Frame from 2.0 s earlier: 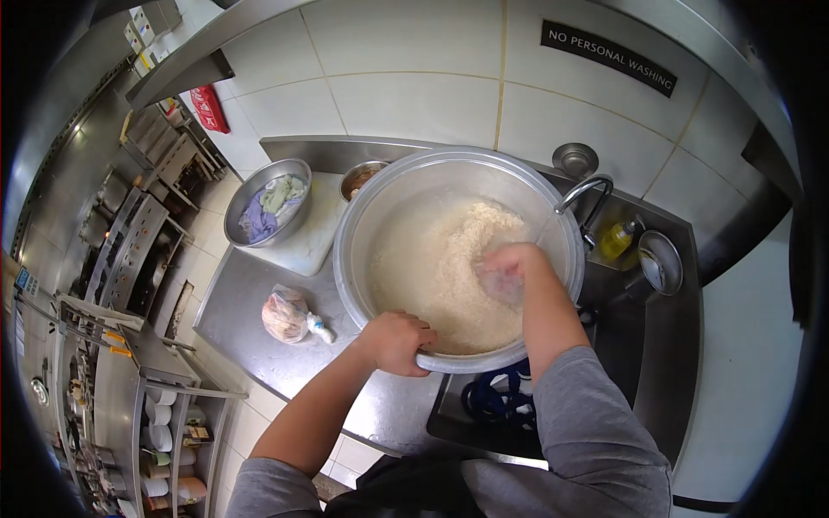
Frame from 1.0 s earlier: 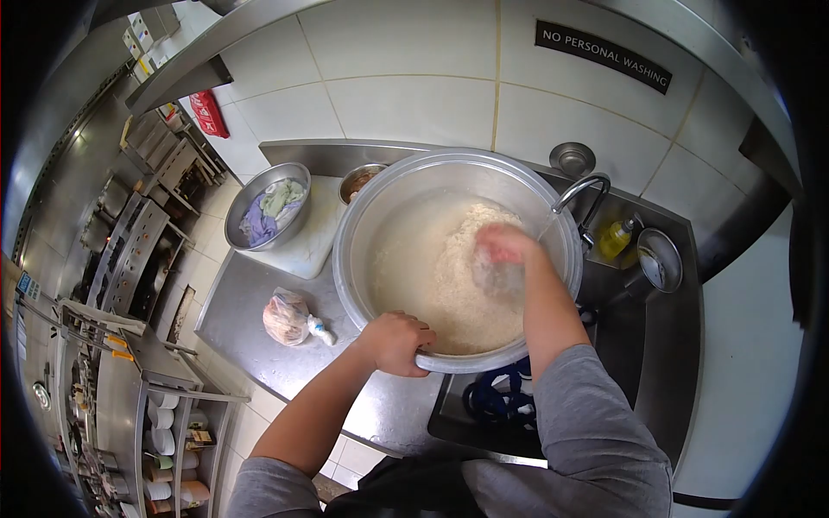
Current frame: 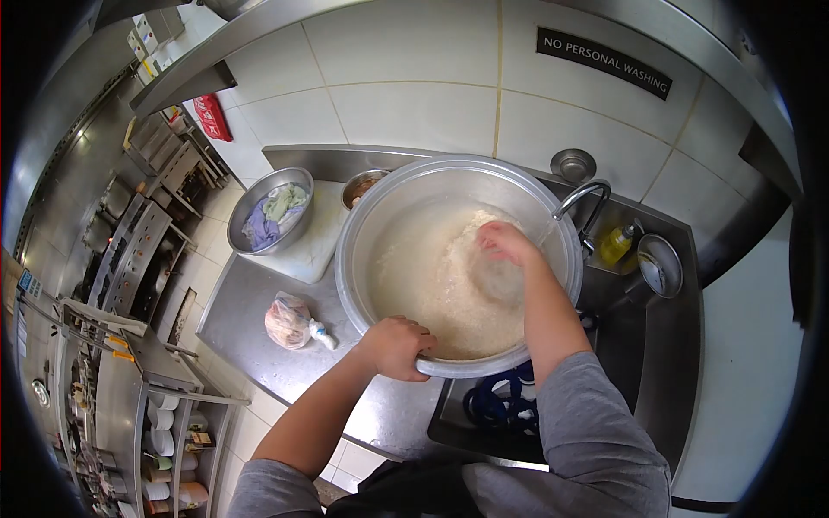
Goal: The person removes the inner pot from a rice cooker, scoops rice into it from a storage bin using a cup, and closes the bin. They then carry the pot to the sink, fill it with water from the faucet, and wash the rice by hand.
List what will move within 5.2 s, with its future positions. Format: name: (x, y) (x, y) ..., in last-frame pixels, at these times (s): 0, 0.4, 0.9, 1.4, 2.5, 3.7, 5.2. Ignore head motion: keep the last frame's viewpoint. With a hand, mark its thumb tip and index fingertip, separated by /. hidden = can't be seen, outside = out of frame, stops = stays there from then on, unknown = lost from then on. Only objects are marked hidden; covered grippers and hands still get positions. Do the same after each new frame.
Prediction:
large metal rice cooker pot: (459, 265) (459, 265) (458, 264) (455, 265) (437, 261) stops
right hand: (481, 237)/(483, 238) (497, 263)/(499, 259) (474, 263)/(472, 264) (484, 226)/(491, 217) (433, 263)/(431, 235) (466, 258)/(471, 252) (428, 329)/(415, 321)

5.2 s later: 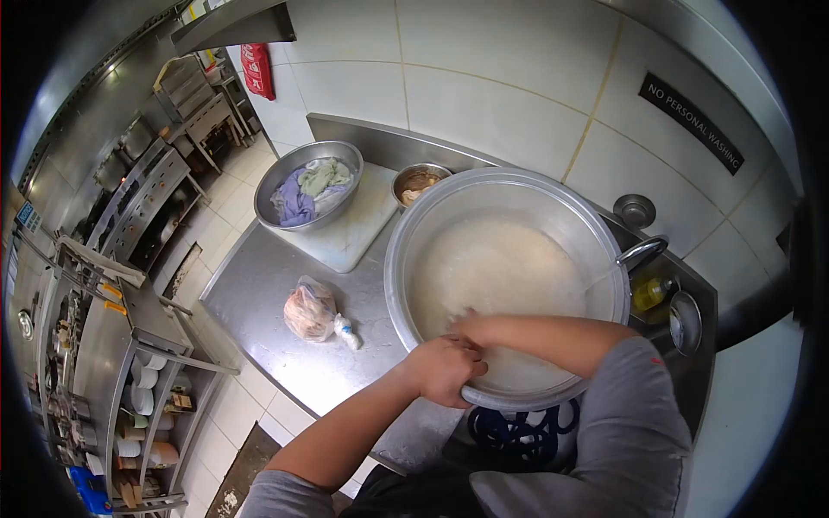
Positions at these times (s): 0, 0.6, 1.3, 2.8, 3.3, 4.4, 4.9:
right hand: (465, 347)/(451, 336) (502, 273)/(507, 270) (514, 366)/(515, 359) (465, 305)/(464, 292) (550, 304)/(554, 294) (532, 268)/(536, 253) (447, 341)/(439, 328)

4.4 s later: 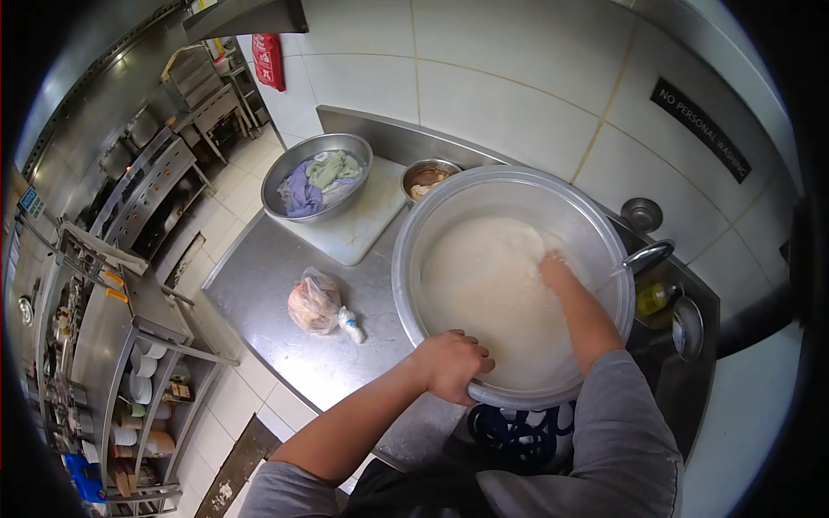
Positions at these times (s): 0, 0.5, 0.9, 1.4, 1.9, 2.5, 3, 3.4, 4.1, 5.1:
right hand: (538, 268)/(542, 252) (452, 338)/(444, 324) (541, 358)/(525, 349) (497, 250)/(497, 248) (471, 362)/(455, 357) (517, 271)/(516, 259) (555, 324)/(556, 321) (451, 319)/(450, 315) (560, 307)/(563, 304) (541, 274)/(544, 269)

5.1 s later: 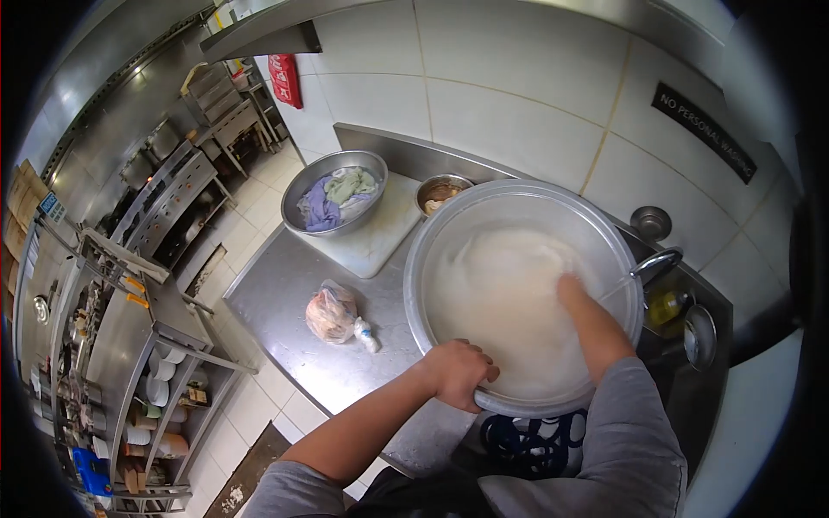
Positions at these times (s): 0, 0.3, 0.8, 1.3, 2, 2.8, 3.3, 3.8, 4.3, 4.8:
right hand: (554, 286)/(556, 281) (489, 318)/(486, 302) (541, 370)/(543, 365) (526, 266)/(528, 262) (516, 374)/(500, 372) (567, 300)/(566, 289) (481, 355)/(481, 349) (525, 264)/(531, 260) (543, 367)/(538, 358) (487, 286)/(492, 276)

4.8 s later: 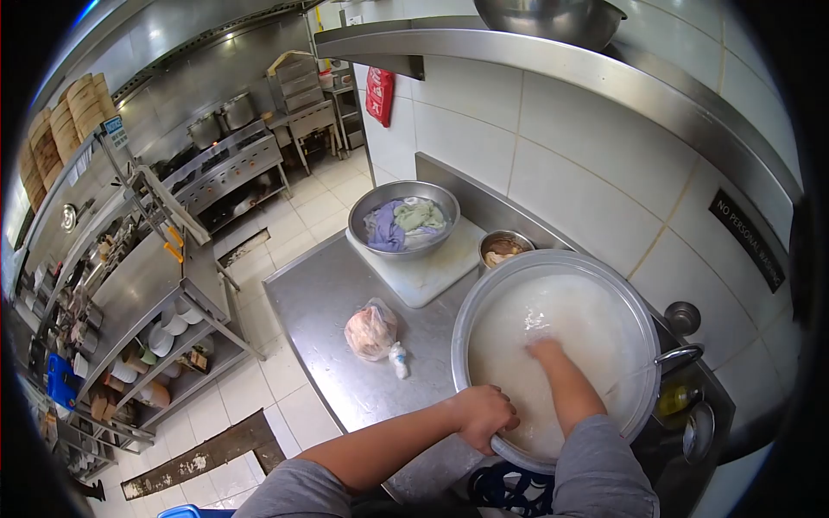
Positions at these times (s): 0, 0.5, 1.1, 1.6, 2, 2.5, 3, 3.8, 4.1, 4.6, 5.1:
right hand: (522, 345)/(528, 337) (565, 360)/(568, 346) (509, 430)/(507, 417) (590, 360)/(591, 355) (502, 328)/(504, 312) (530, 416)/(512, 406) (565, 339)/(572, 328) (509, 428)/(508, 425) (487, 373)/(491, 368) (582, 351)/(589, 341) (489, 412)/(492, 405)

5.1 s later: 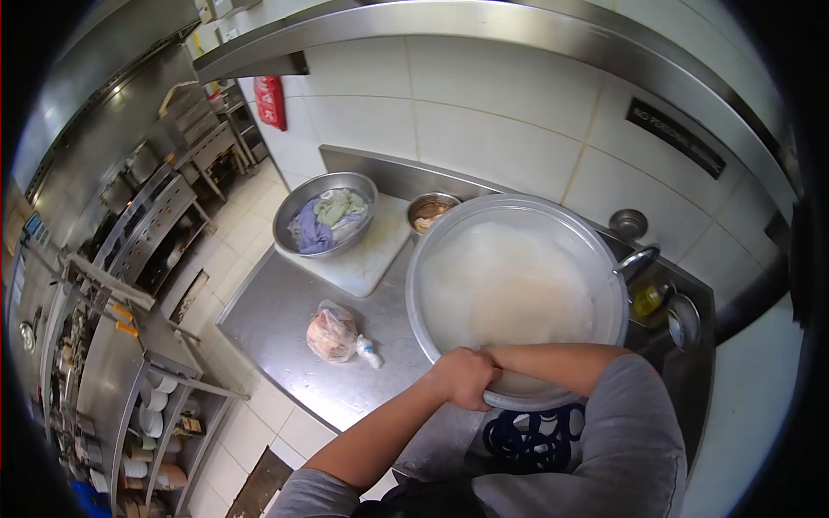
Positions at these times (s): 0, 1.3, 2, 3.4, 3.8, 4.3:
right hand: (471, 370)/(471, 362) (502, 299)/(506, 296) (513, 381)/(514, 378) (492, 283)/(496, 283) (503, 300)/(505, 290) (488, 367)/(476, 354)

